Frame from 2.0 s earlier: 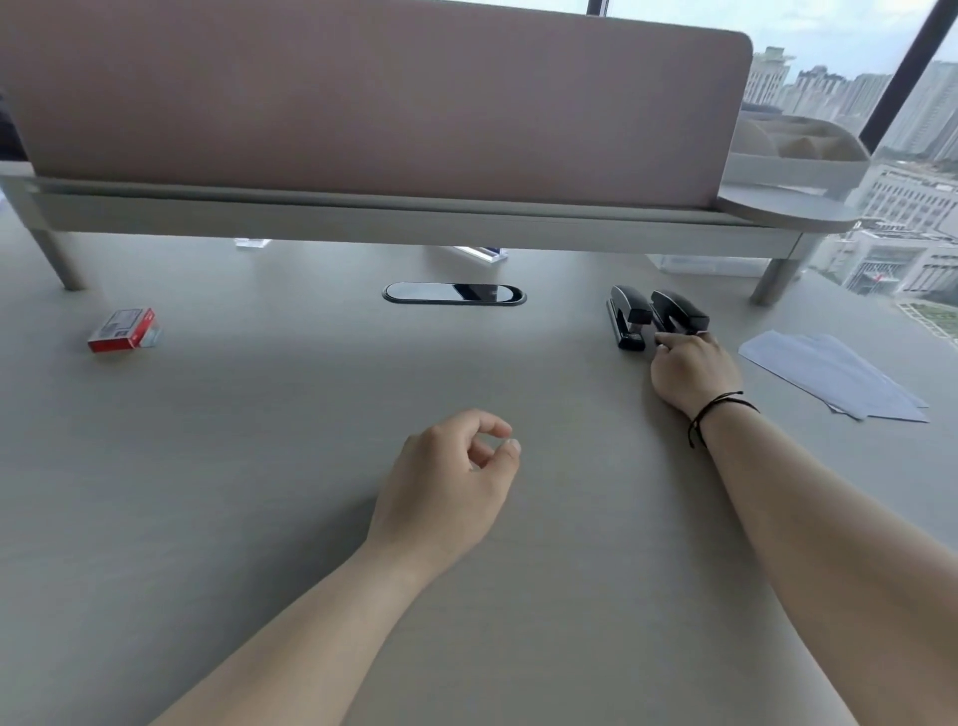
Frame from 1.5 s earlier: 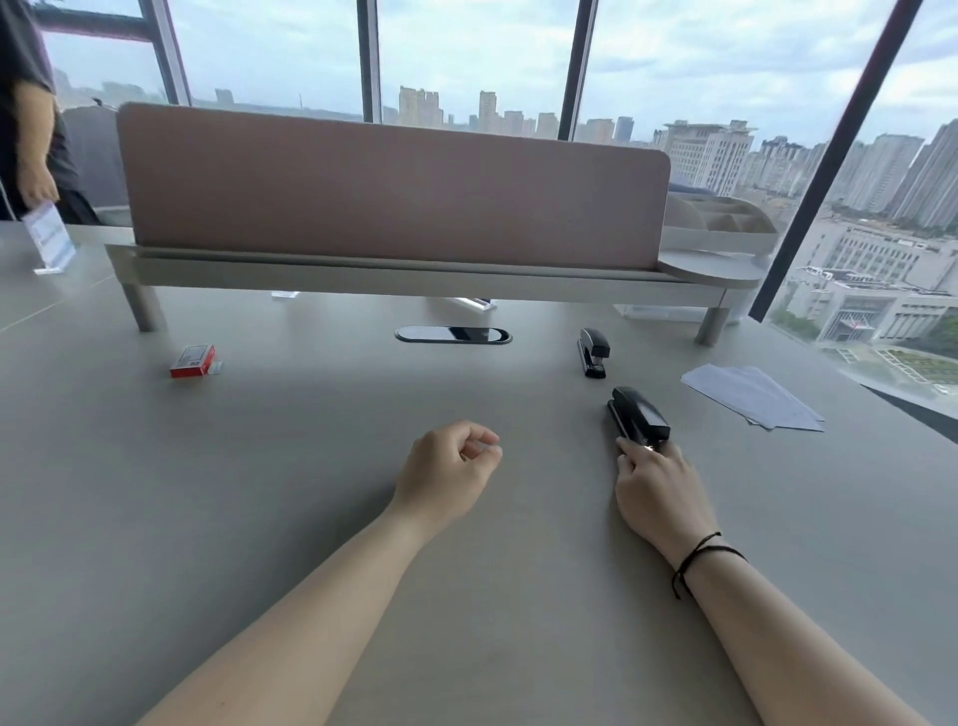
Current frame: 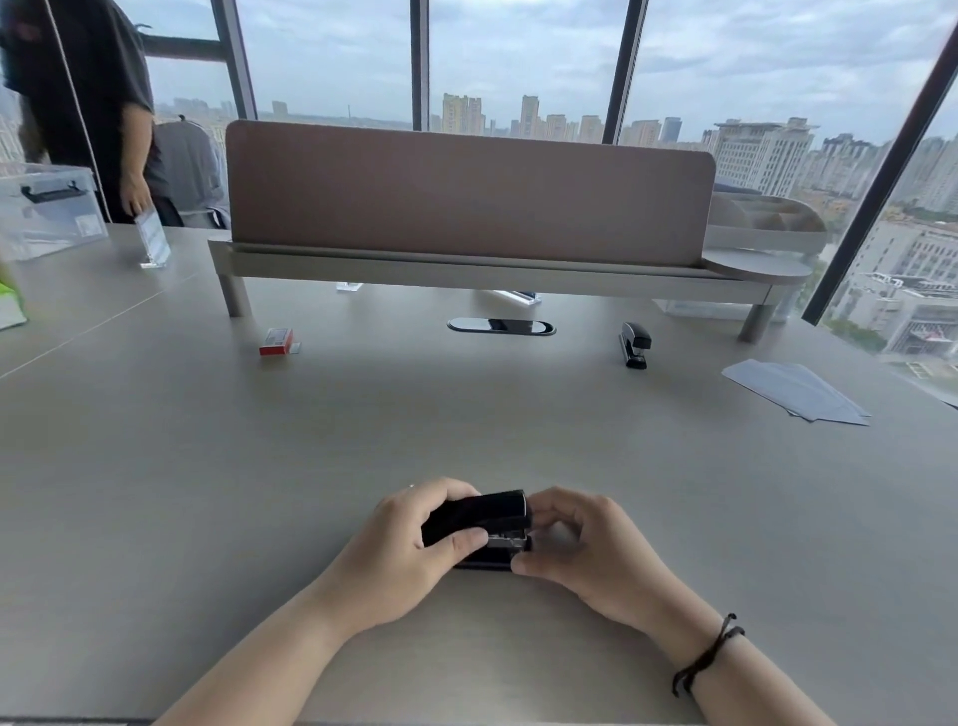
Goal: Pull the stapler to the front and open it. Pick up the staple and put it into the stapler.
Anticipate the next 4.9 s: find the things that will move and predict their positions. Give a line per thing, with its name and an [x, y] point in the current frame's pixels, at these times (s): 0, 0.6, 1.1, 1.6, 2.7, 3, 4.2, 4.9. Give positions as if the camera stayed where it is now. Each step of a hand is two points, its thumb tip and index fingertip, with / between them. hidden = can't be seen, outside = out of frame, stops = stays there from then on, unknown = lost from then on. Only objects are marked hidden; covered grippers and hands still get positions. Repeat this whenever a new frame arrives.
black stapler: [479, 530] [437, 533] [417, 539] [416, 538] hidden hidden [444, 554] [444, 554]
silver strip of staples: [295, 349] [295, 349] [295, 349] [295, 349] [295, 349] [296, 346] [415, 401] [473, 517]
left hand: [481, 531]/[484, 505] [383, 499]/[387, 490] [336, 571]/[339, 523] [339, 582]/[347, 531] [263, 373]/[273, 372] [263, 372]/[272, 369] [417, 415]/[412, 405] [463, 522]/[476, 515]
right hand: [517, 567]/[512, 518] [515, 561]/[513, 525] [514, 565]/[514, 526] [516, 571]/[511, 530] [287, 361]/[304, 341] [286, 350]/[297, 344] [425, 388]/[408, 419] [480, 528]/[481, 515]

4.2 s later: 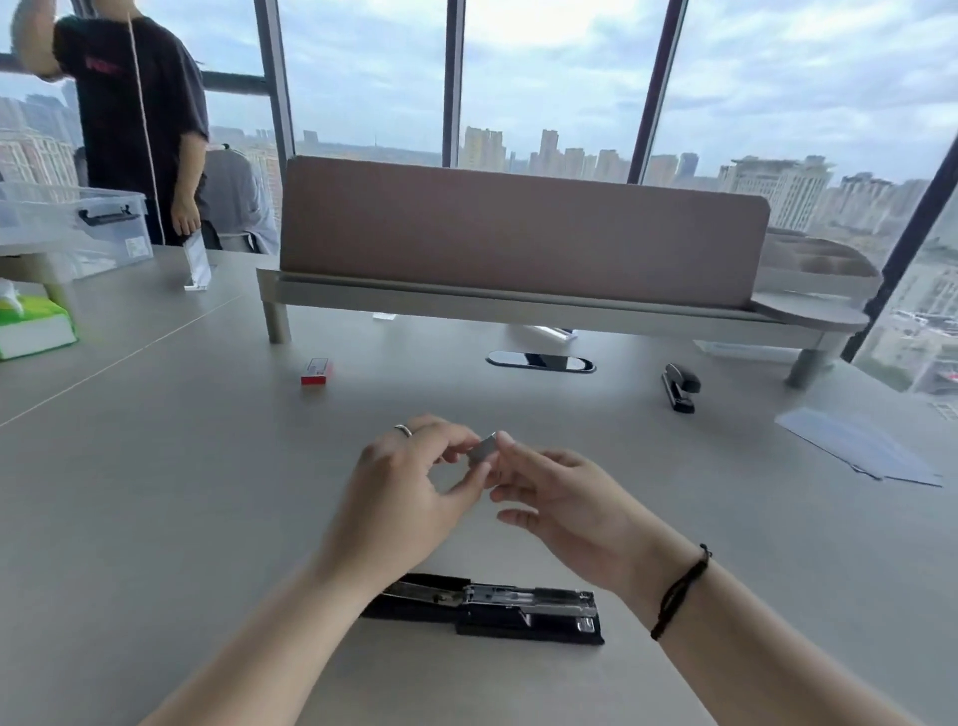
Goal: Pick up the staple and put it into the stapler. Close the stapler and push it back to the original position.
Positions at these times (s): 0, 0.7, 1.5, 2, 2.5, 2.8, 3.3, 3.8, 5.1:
black stapler: [486, 608] [486, 608] [492, 610] [493, 608] [503, 608] [506, 606] [481, 600] [482, 593] [528, 598]
silver strip of staples: [482, 451] [543, 581] [536, 596] [537, 598] hidden hidden hidden hidden hidden
left hand: [483, 465]/[479, 455] [532, 587]/[546, 580] [518, 605]/[525, 602] [520, 604]/[525, 614] [541, 613]/[566, 601] [548, 610]/[580, 598] [427, 633]/[437, 594] [413, 599]/[419, 534] [549, 621]/[560, 573]
right hand: [495, 439]/[474, 470] [550, 594]/[550, 578] [541, 609]/[546, 590] [545, 620]/[545, 597] [550, 627]/[561, 601] [551, 628]/[562, 602] [550, 626]/[559, 604] [551, 625]/[554, 605] [589, 583]/[584, 589]

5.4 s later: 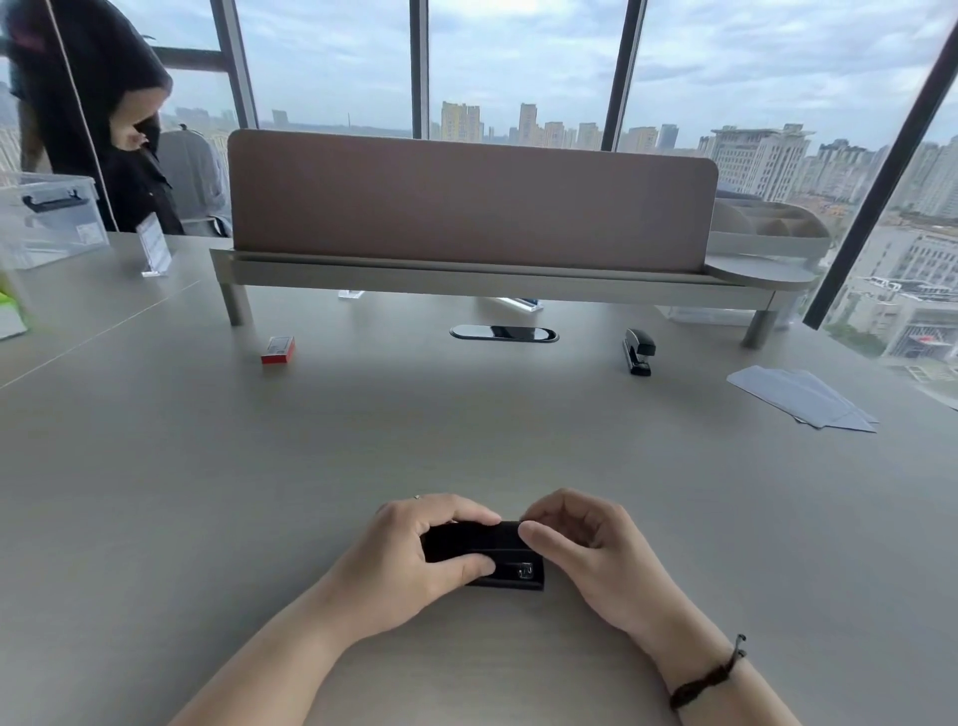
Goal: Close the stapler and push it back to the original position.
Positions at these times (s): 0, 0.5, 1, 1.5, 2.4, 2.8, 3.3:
black stapler: [484, 551] [474, 548] [470, 558] [476, 553] [544, 474] [589, 407] [617, 354]
left hand: [488, 563]/[499, 520] [449, 546]/[437, 504] [464, 625]/[460, 591] [454, 612]/[481, 583] [521, 517]/[543, 508] [573, 436]/[574, 445] [607, 377]/[610, 377]
right hand: [523, 525]/[522, 534] [528, 542]/[515, 562] [493, 629]/[492, 614] [484, 628]/[490, 599] [554, 526]/[556, 516] [600, 443]/[599, 436] [628, 380]/[627, 378]

